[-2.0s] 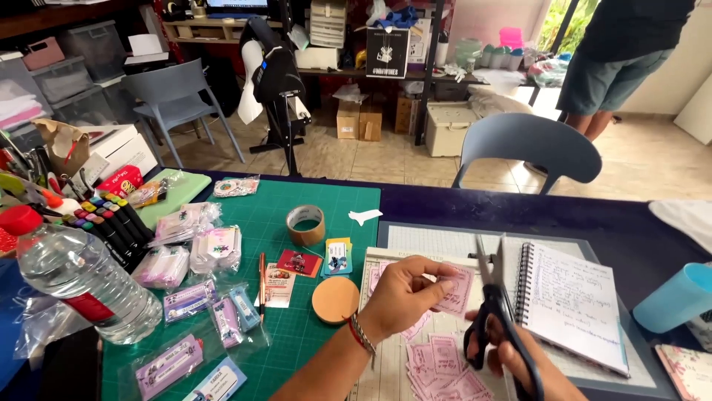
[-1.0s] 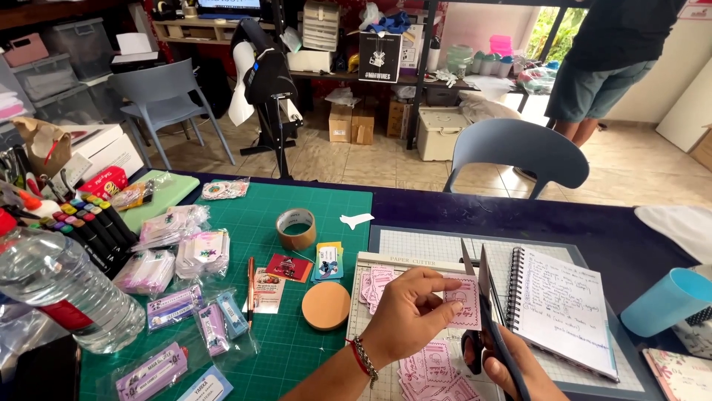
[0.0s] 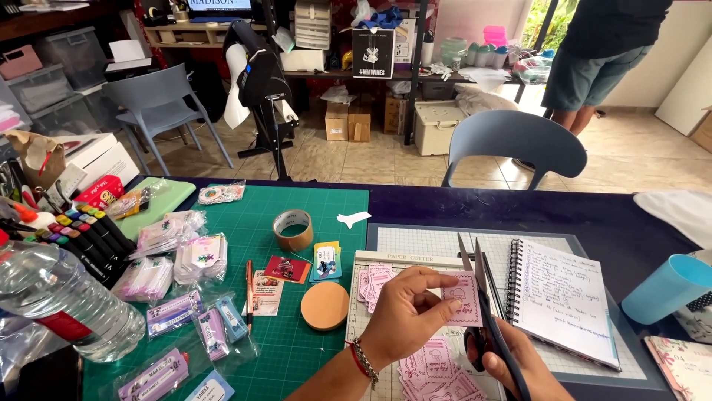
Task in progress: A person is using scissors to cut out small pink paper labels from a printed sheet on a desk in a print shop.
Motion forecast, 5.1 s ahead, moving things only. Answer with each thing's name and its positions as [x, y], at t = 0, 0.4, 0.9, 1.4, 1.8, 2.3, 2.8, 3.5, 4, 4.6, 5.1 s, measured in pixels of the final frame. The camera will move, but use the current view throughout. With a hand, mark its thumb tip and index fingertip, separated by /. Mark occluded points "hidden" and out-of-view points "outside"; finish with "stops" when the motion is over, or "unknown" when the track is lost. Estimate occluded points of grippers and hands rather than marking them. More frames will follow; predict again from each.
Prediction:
black-handled scissors: [483, 305] [481, 305] [476, 305] [475, 304] [472, 306] [475, 305] [469, 305] stops
small pink paper label: [461, 299] [455, 295] [445, 292] [438, 283] [432, 276] [443, 289] [431, 283] stops
left hand: [458, 304]/[460, 284] [451, 299]/[459, 288] [454, 301]/[452, 284] [443, 291]/[441, 262] [434, 283]/[435, 255] [445, 295]/[450, 271] [437, 284]/[441, 265] stops
right hand: [481, 351]/[471, 351] [480, 349]/[472, 352] [485, 356]/[456, 332] [483, 354]/[456, 334] [478, 350]/[457, 339] [487, 356]/[452, 330] [481, 356]/[451, 329] [475, 355]/[453, 336] [476, 356]/[452, 332] [472, 348]/[454, 338] [469, 348]/[454, 340]

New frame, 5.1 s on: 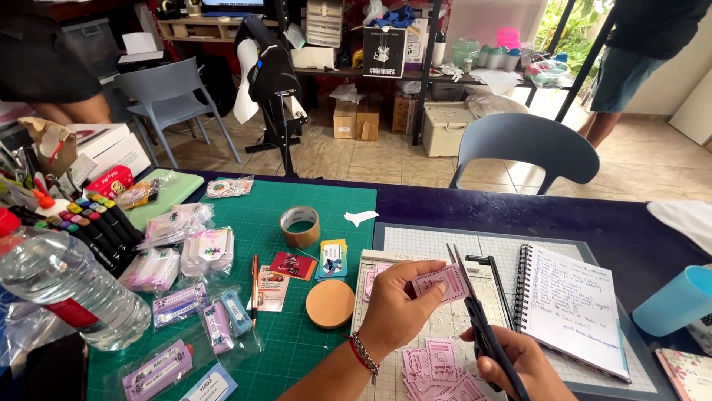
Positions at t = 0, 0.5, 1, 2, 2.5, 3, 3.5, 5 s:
small pink paper label: [439, 285] [443, 290] [445, 293] [436, 281] [428, 275] [424, 268] [449, 294] [439, 285]
left hand: [444, 285]/[447, 267] [447, 291]/[451, 272] [450, 294]/[454, 275] [440, 278]/[424, 254] [432, 273]/[418, 252] [430, 270]/[418, 248] [454, 296]/[449, 272] [445, 285]/[436, 264]

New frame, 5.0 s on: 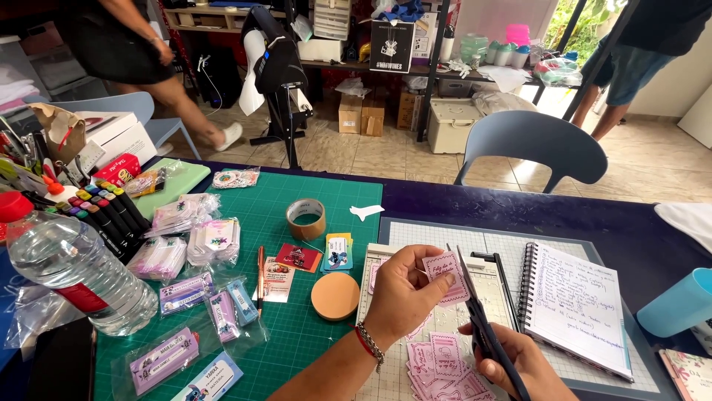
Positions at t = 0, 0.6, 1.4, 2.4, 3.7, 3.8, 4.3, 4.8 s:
small pink paper label: [446, 278] [447, 279] [446, 278] [452, 286] [450, 284] [450, 284] [457, 292] [455, 289]
left hand: [453, 279]/[443, 258] [453, 279]/[444, 259] [452, 278]/[443, 258] [459, 287]/[452, 265] [456, 283]/[448, 262] [457, 283]/[448, 262] [464, 292]/[457, 271] [459, 288]/[456, 264]

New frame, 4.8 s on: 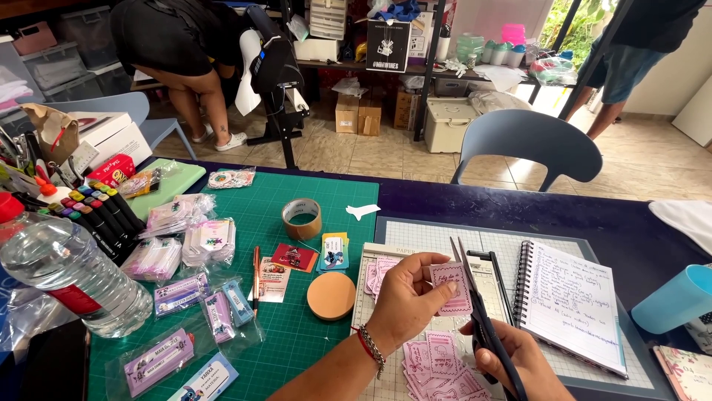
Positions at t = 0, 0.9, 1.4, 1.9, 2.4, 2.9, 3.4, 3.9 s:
small pink paper label: [451, 288] [451, 294] [448, 288] [441, 280] [433, 270] [442, 278] [447, 285] [449, 290]
left hand: [454, 287]/[451, 263] [455, 288]/[448, 269] [452, 283]/[441, 262] [445, 277]/[436, 257] [439, 271]/[436, 253] [450, 279]/[448, 262] [456, 285]/[454, 268] [458, 290]/[458, 272]

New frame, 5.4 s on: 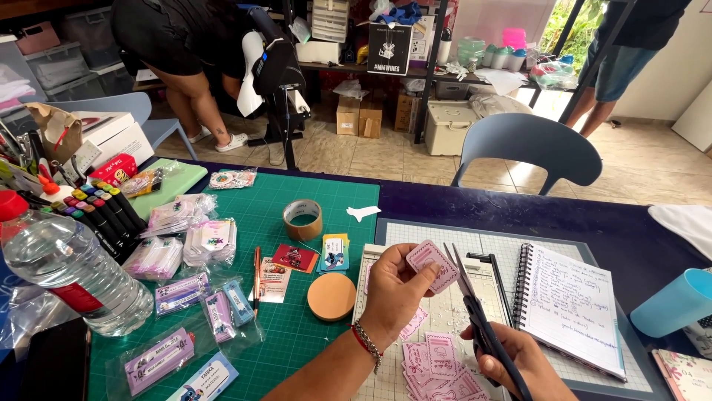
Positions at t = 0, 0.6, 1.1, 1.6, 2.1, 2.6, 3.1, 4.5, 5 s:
small pink paper label: [433, 266] [430, 263] [429, 263] [436, 267] [438, 270] [443, 276] [443, 277] [453, 288] [458, 293]
left hand: [436, 267]/[430, 252] [433, 264]/[428, 251] [433, 264]/[427, 251] [439, 270]/[433, 257] [442, 272]/[436, 259] [448, 278]/[439, 267] [448, 279]/[441, 266] [459, 292]/[454, 274] [463, 295]/[458, 284]

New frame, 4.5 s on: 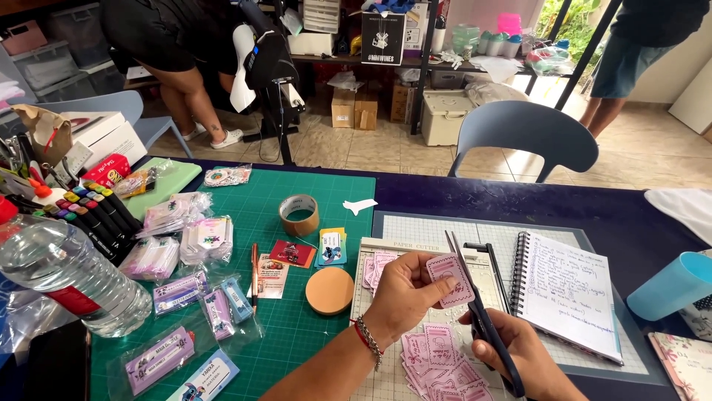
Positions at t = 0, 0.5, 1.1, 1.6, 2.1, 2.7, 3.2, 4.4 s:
black-handled scissors: [476, 305] [480, 305] [520, 277] [513, 276] [516, 277] [503, 276] [492, 295] [480, 297]
small pink paper label: [449, 280] [454, 284] [384, 265] [379, 272] [379, 272] hidden hidden hidden
small pink paper label: [439, 345] [439, 345] [439, 345] [439, 345] [441, 339] [435, 310] [432, 298] [456, 292]
left hand: [455, 283]/[451, 265] [460, 286]/[454, 275] [385, 276]/[384, 249] [455, 362]/[435, 324] [444, 325]/[442, 315] [440, 302]/[443, 277] [432, 293]/[444, 286] [462, 290]/[458, 265]
right hand: [471, 341]/[459, 327] [472, 338]/[461, 325] [498, 304]/[494, 290] [491, 307]/[491, 287] [493, 307]/[493, 286] [481, 307]/[483, 288] [472, 325]/[473, 300] [483, 343]/[470, 341]

